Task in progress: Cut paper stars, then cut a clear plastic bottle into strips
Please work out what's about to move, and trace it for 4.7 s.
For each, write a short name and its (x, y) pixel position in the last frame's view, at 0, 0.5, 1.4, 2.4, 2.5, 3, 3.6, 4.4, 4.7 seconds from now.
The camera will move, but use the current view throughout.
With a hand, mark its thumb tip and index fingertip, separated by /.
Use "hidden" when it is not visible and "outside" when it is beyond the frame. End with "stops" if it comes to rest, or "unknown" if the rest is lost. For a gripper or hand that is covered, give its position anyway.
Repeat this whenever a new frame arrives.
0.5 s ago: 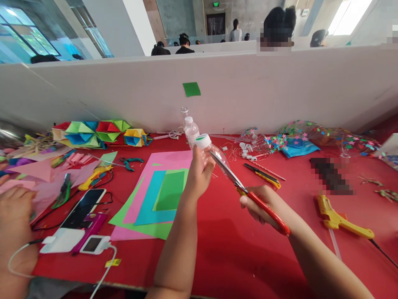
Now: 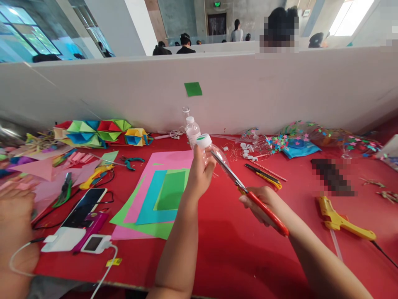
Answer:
clear plastic bottle top with white cap: (212, 154) (205, 152) (204, 153) (201, 154) (201, 154) (206, 154) stops
left hand: (217, 157)/(214, 148) (210, 149)/(205, 146) (199, 154)/(202, 144) (199, 146)/(197, 144) (200, 146)/(198, 144) (205, 146)/(202, 144) (206, 146)/(202, 145) (207, 147)/(203, 145) (204, 146)/(200, 144)
right hand: (235, 199)/(250, 208) (236, 199)/(249, 212) (238, 193)/(250, 206) (247, 209)/(259, 210) (245, 206)/(259, 212) (242, 205)/(256, 213) (241, 204)/(257, 214) (240, 202)/(254, 212) (238, 202)/(254, 211)

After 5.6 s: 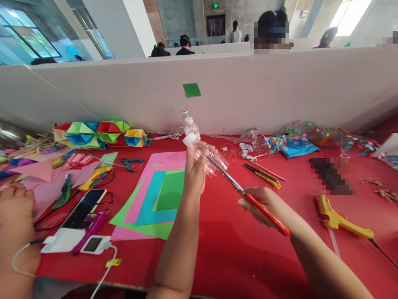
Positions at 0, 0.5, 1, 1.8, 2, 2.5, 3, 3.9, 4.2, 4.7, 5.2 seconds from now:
clear plastic bottle top with white cap: (206, 154) (210, 153) (210, 154) (211, 155) (210, 155) (210, 155) (208, 155) (210, 155) (210, 155) (208, 154) (218, 157)
red-handled scissors: (245, 194) (246, 193) (246, 193) (247, 193) (247, 194) (248, 194) (245, 194) (247, 193) (247, 192) (255, 181) (256, 182)
left hand: (208, 148)/(204, 144) (214, 152)/(211, 146) (211, 153)/(210, 145) (213, 156)/(210, 144) (213, 157)/(209, 144) (214, 159)/(210, 145) (213, 158)/(209, 144) (215, 158)/(213, 148) (216, 159)/(211, 145) (213, 158)/(205, 144) (217, 158)/(215, 147)
right hand: (234, 201)/(253, 210) (235, 201)/(249, 210) (234, 200)/(250, 210) (236, 200)/(251, 212) (237, 202)/(250, 212) (236, 205)/(250, 211) (232, 202)/(250, 210) (234, 198)/(250, 211) (234, 200)/(250, 209) (242, 187)/(253, 198) (241, 190)/(254, 197)

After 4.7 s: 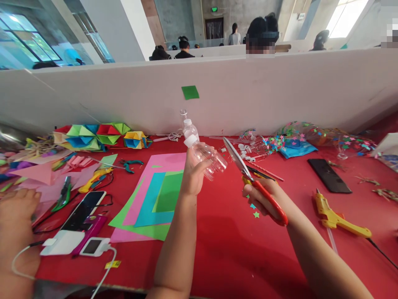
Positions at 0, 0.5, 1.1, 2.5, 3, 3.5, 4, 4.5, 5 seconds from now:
clear plastic bottle top with white cap: (206, 155) (215, 158) (201, 156) (196, 154) (200, 155) (199, 154) (203, 155) (203, 155) (207, 156)
red-handled scissors: (252, 181) (253, 182) (257, 188) (243, 198) stops
left hand: (210, 159)/(203, 145) (214, 159)/(213, 148) (202, 150)/(198, 145) (196, 147)/(192, 145) (200, 148)/(197, 146) (198, 148)/(194, 145) (206, 151)/(203, 147) (206, 153)/(203, 147) (209, 157)/(207, 149)
right hand: (239, 187)/(251, 199) (239, 190)/(252, 197) (247, 201)/(255, 202) (231, 207)/(254, 211) (232, 209)/(250, 215) (230, 208)/(250, 211) (232, 205)/(246, 211) stops

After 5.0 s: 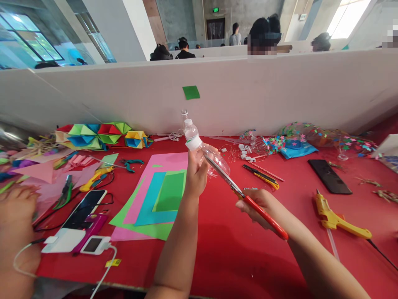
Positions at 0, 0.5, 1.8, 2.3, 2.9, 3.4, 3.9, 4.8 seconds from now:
clear plastic bottle top with white cap: (208, 156) (208, 156) (207, 156) (205, 156) (211, 155) (208, 156) (206, 156) (194, 155)
red-handled scissors: (244, 197) (244, 197) (244, 195) (243, 194) (246, 192) (250, 186) (248, 186) (248, 195)
left hand: (210, 157)/(208, 149) (211, 156)/(209, 148) (213, 159)/(211, 148) (211, 157)/(208, 147) (216, 157)/(210, 146) (212, 162)/(208, 146) (207, 156)/(205, 146) (193, 147)/(190, 144)
right hand: (232, 205)/(247, 211) (231, 207)/(248, 212) (231, 204)/(247, 211) (230, 203)/(247, 211) (235, 200)/(249, 210) (238, 193)/(250, 201) (237, 194)/(250, 201) (241, 205)/(256, 213)

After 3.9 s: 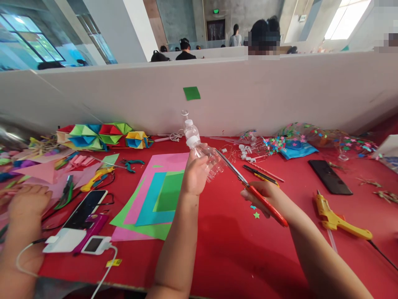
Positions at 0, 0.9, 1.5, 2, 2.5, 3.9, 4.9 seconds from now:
clear plastic bottle top with white cap: (206, 156) (194, 155) (202, 156) (201, 155) (203, 156) (204, 156) (207, 157)
red-handled scissors: (249, 186) (248, 195) (246, 196) stops
left hand: (207, 156)/(206, 147) (193, 147)/(190, 144) (202, 148)/(198, 145) (200, 147)/(197, 145) (205, 150)/(201, 146) (206, 154)/(205, 149) (210, 157)/(208, 149)
right hand: (237, 194)/(251, 201) (241, 205)/(256, 213) (239, 205)/(254, 214) (234, 204)/(248, 213) (231, 207)/(244, 213) (230, 207)/(247, 211) (233, 205)/(247, 214)

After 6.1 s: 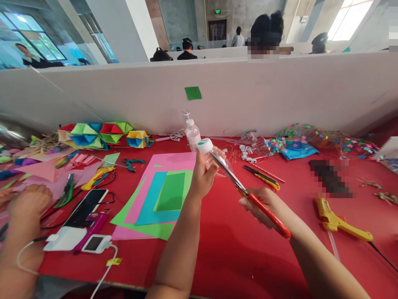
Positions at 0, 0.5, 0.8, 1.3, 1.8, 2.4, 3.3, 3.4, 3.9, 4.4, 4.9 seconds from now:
clear plastic bottle top with white cap: (213, 157) (205, 155) (205, 156) (204, 156) (195, 155) (198, 155) (198, 155) (197, 155) (196, 155) (196, 154) (199, 155)
red-handled scissors: (248, 194) (249, 190) (248, 191) (247, 192) (249, 198) (246, 198) (246, 199) (245, 199) (241, 200) stops
left hand: (219, 160)/(217, 150) (211, 160)/(205, 144) (200, 155)/(205, 146) (204, 154)/(203, 145) (192, 147)/(191, 145) (197, 146)/(195, 146) (197, 146)/(195, 145) (196, 147)/(194, 145) (193, 146)/(192, 146) (197, 148)/(193, 146) (199, 148)/(195, 145)
right hand: (234, 200)/(251, 209) (237, 199)/(251, 208) (235, 198)/(252, 207) (234, 198)/(254, 207) (242, 211)/(260, 216) (237, 211)/(254, 216) (238, 210)/(254, 215) (236, 214)/(253, 215) (228, 209)/(246, 214) stops

